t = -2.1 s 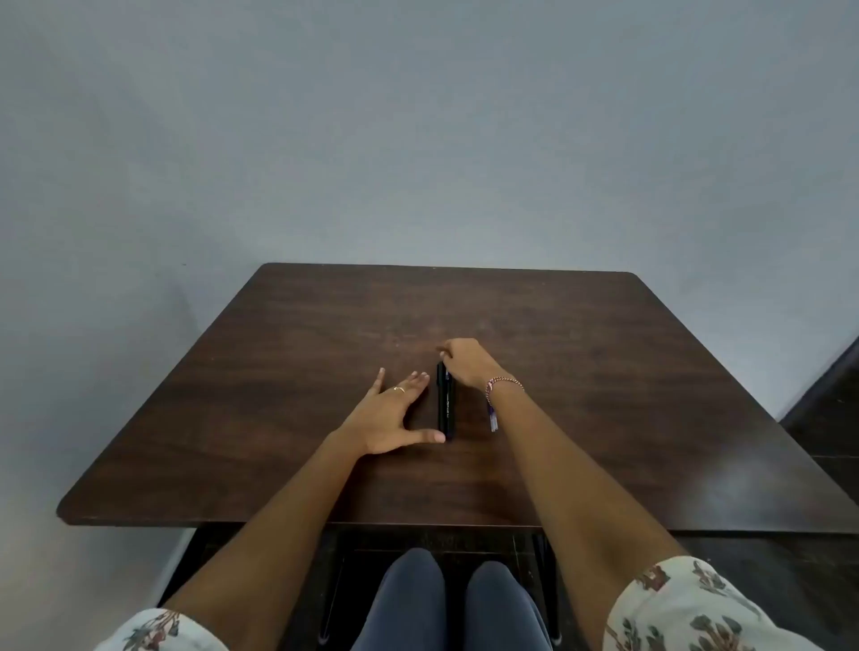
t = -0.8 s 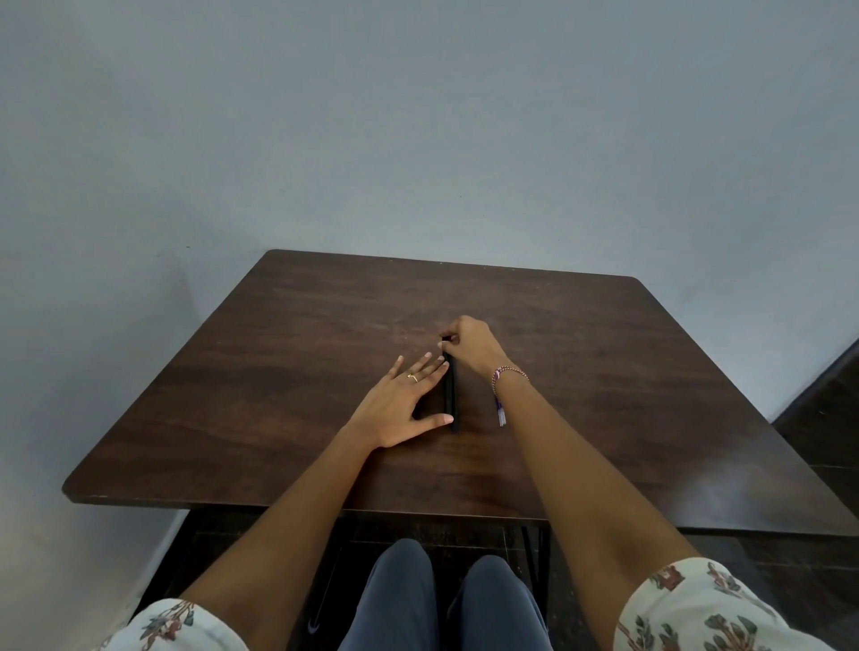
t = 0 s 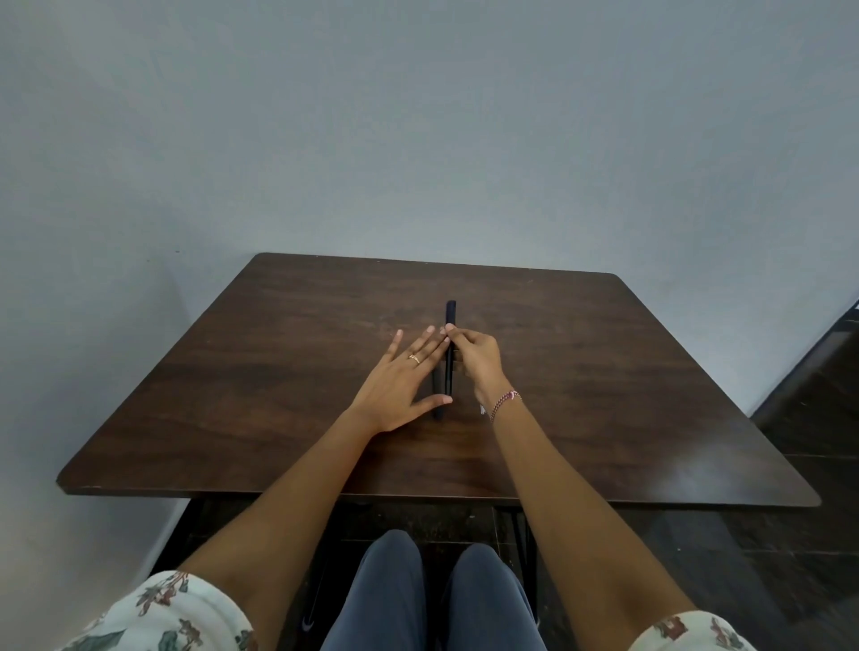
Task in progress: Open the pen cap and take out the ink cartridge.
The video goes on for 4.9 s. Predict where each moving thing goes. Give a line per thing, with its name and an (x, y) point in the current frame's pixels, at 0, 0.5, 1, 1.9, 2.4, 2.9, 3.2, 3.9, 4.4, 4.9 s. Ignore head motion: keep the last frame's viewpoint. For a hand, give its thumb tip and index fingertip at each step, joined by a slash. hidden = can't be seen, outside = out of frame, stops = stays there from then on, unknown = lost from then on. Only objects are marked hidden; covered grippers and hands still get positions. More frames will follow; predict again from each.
black pen barrel: (450, 365) (459, 368) (465, 369) (451, 377) (457, 373) (451, 371) (448, 377) (442, 381) stops
black pen cap: (451, 315) (452, 314) (458, 326) (431, 302) (402, 351) (401, 370) (402, 374) hidden hidden hidden
blue-tipped pen grip section: hidden hidden hidden (448, 331) (452, 329) (443, 327) (439, 333) (420, 345) (413, 348) (411, 354)
left hand: (452, 395)/(445, 335) (445, 316)/(450, 313) (456, 312)/(462, 315) (428, 286)/(422, 288) (404, 338)/(396, 340) (407, 353)/(395, 360) (406, 332)/(406, 339) (419, 355)/(421, 340) (416, 353)/(412, 347) (413, 348)/(409, 340)
right hand: (449, 329)/(444, 333) (454, 335)/(439, 336) (462, 339)/(451, 338) (447, 364)/(437, 350) (453, 366)/(446, 358) (448, 363)/(442, 361) (444, 369)/(442, 361) (435, 380)/(432, 368) (433, 380)/(431, 367) (423, 385)/(432, 371)

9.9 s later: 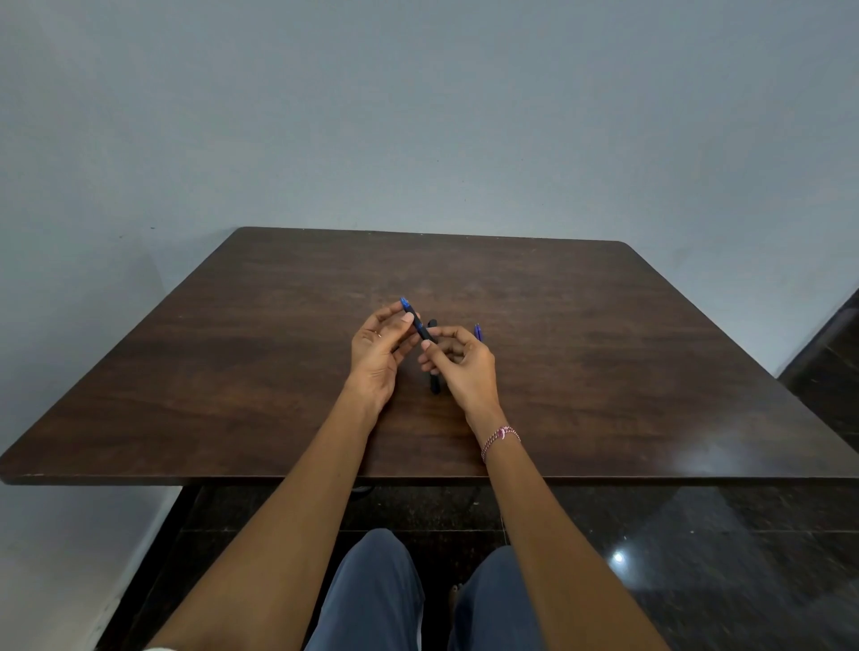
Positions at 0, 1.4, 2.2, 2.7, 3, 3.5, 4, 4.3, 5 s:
black pen barrel: (435, 352) (439, 375) (435, 381) (435, 377) (435, 373) (439, 370) (440, 363) (439, 363) (435, 369)
blue-tipped pen grip section: (409, 311) (410, 315) (410, 305) (363, 306) (353, 327) (349, 332) stops
blue ink cartridge: hidden hidden (421, 342) (420, 336) (427, 332) (431, 329) (439, 322) (440, 316) (422, 286)
left hand: (411, 320)/(403, 307) (412, 321)/(406, 307) (413, 309)/(403, 297) (364, 310)/(354, 302) (352, 333)/(343, 325) (374, 299)/(367, 301) (442, 311)/(437, 304) (443, 308)/(437, 298) (416, 263)/(410, 254)

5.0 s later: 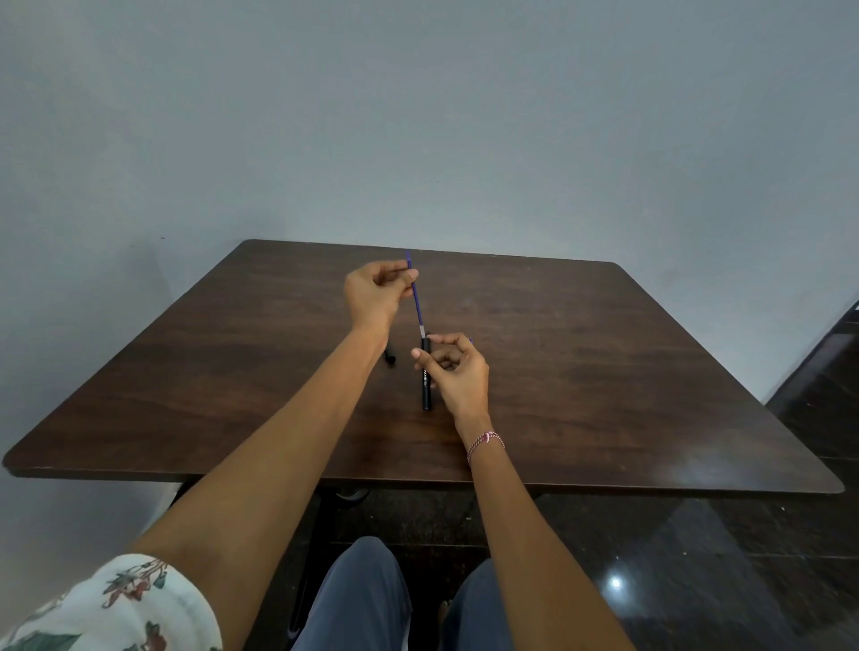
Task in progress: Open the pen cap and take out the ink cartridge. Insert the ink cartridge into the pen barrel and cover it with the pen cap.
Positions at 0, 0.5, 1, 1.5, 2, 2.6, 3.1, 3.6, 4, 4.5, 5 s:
black pen barrel: (427, 377) (426, 378) (428, 377) (428, 375) (430, 371) (425, 368) (412, 358) stops
blue ink cartridge: (416, 298) (354, 319) (307, 363) stops
left hand: (412, 276)/(407, 268) (357, 298)/(348, 292) (321, 340)/(309, 338) (337, 327)/(330, 326) (414, 349)/(414, 344) (433, 368)/(430, 350) (419, 353)/(412, 339) stops
right hand: (414, 352)/(430, 339) (413, 352)/(430, 339) (415, 351)/(431, 339) (417, 350)/(432, 339) (424, 345)/(440, 337) (433, 340)/(450, 341) (458, 333)/(457, 332) (479, 356)/(486, 353) (477, 364)/(482, 359) (487, 352)/(494, 355) (476, 353)/(491, 354)

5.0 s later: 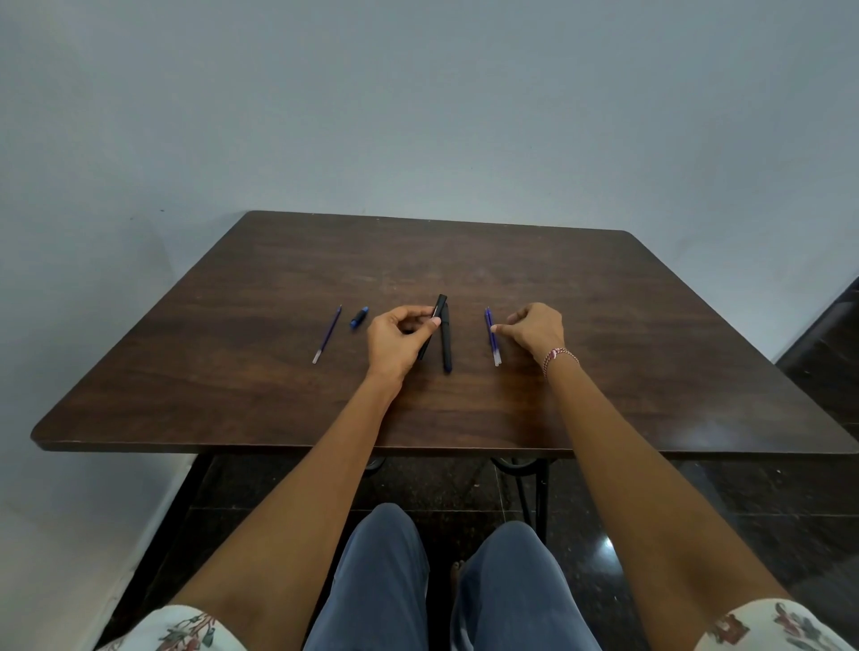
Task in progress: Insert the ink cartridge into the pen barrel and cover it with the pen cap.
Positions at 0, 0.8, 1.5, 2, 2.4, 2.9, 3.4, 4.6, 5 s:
blue ink cartridge: (494, 337) (497, 336) (515, 337) (519, 340) (524, 345) (506, 318) (518, 301) (469, 313) (451, 308)
left hand: (437, 323)/(432, 310) (438, 324)/(432, 310) (437, 323)/(432, 308) (436, 324)/(432, 310) (438, 324)/(433, 312) (440, 326)/(436, 311) (441, 330)/(442, 314) (447, 337)/(449, 320) (439, 326)/(441, 313)
right hand: (494, 324)/(507, 325) (497, 327)/(514, 320) (519, 328)/(522, 323) (511, 335)/(526, 332) (516, 337)/(530, 335) (507, 310)/(504, 305) (521, 304)/(518, 295) (492, 300)/(495, 292) (484, 304)/(486, 298)

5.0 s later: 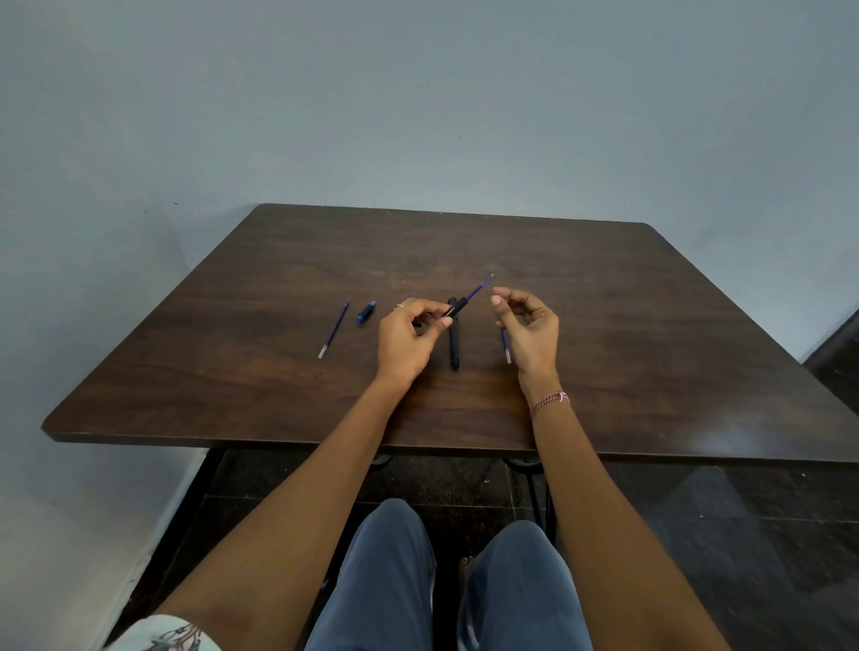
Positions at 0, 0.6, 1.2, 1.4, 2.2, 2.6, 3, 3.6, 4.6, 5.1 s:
black pen barrel: (439, 322) (380, 302) (366, 306) (367, 305) (417, 303) (437, 319) (439, 322) (437, 319) (439, 314) (444, 319)
blue-tipped pen grip section: (366, 311) hidden hidden hidden (486, 265) (531, 285) (523, 285) (520, 286) (501, 292) (494, 295)
blue ink cartridge: (460, 303) (382, 271) (358, 276) (360, 275) (431, 278) (460, 306) (464, 309) (464, 309) (473, 302) hidden
left hand: (448, 322)/(450, 308) (381, 292)/(373, 288) (361, 298)/(354, 294) (363, 296)/(355, 294) (423, 302)/(417, 294) (446, 324)/(441, 313) (447, 327)/(443, 314) (445, 323)/(446, 311) (445, 315)/(448, 304) (453, 321)/(453, 308)
right hand: (494, 299)/(496, 293) (472, 278)/(476, 271) (372, 293)/(369, 297) (374, 292)/(376, 300) (483, 268)/(498, 250) (529, 288)/(545, 277) (521, 289)/(539, 276) (518, 289)/(535, 275) (498, 297)/(512, 282) (490, 299)/(499, 283)

